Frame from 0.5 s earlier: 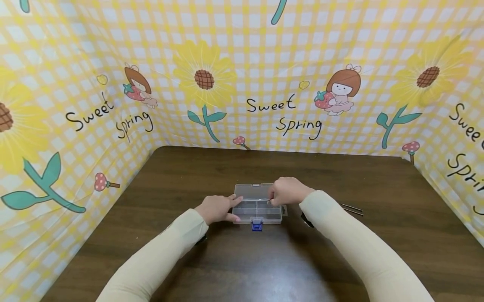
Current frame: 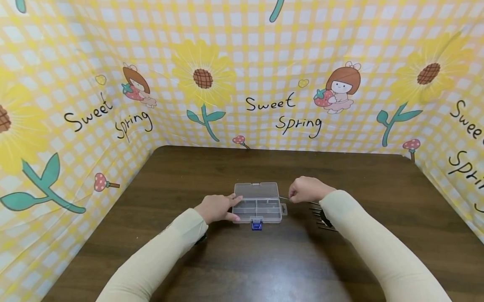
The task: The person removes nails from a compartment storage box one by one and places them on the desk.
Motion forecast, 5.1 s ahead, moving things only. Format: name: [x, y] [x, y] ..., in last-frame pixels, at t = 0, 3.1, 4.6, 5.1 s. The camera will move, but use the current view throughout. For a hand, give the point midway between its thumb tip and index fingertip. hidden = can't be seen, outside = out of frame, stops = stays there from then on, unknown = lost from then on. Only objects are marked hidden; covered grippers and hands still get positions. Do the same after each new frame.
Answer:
long metal nail: [285, 198] [354, 215] [358, 216] [358, 216]
right hand: [284, 199] [353, 217] [332, 208] [309, 199]

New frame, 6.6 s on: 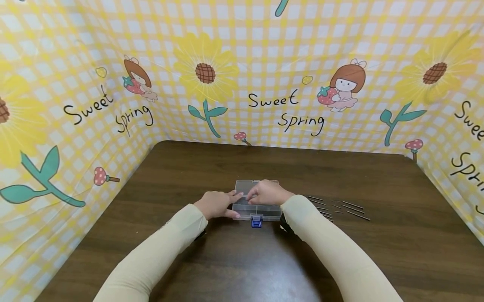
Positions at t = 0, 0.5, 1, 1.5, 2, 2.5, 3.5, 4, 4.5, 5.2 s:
long metal nail: hidden hidden hidden hidden [243, 198] [250, 201] [274, 202] [289, 202] [308, 206] [346, 213]
right hand: [240, 202] [238, 203] [239, 204] [240, 203] [240, 201] [248, 201] [273, 201] [286, 202] [304, 207] [343, 215]

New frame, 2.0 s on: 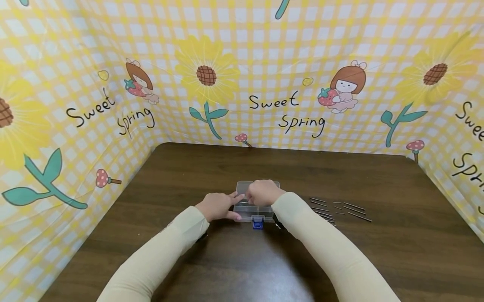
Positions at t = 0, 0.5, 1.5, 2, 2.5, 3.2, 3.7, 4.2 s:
long metal nail: [244, 200] [251, 203] [275, 203] [290, 204] [309, 207] [348, 214] [356, 220] [356, 219]
right hand: [241, 202] [249, 202] [274, 203] [287, 204] [306, 208] [344, 216] [353, 222] [353, 221]

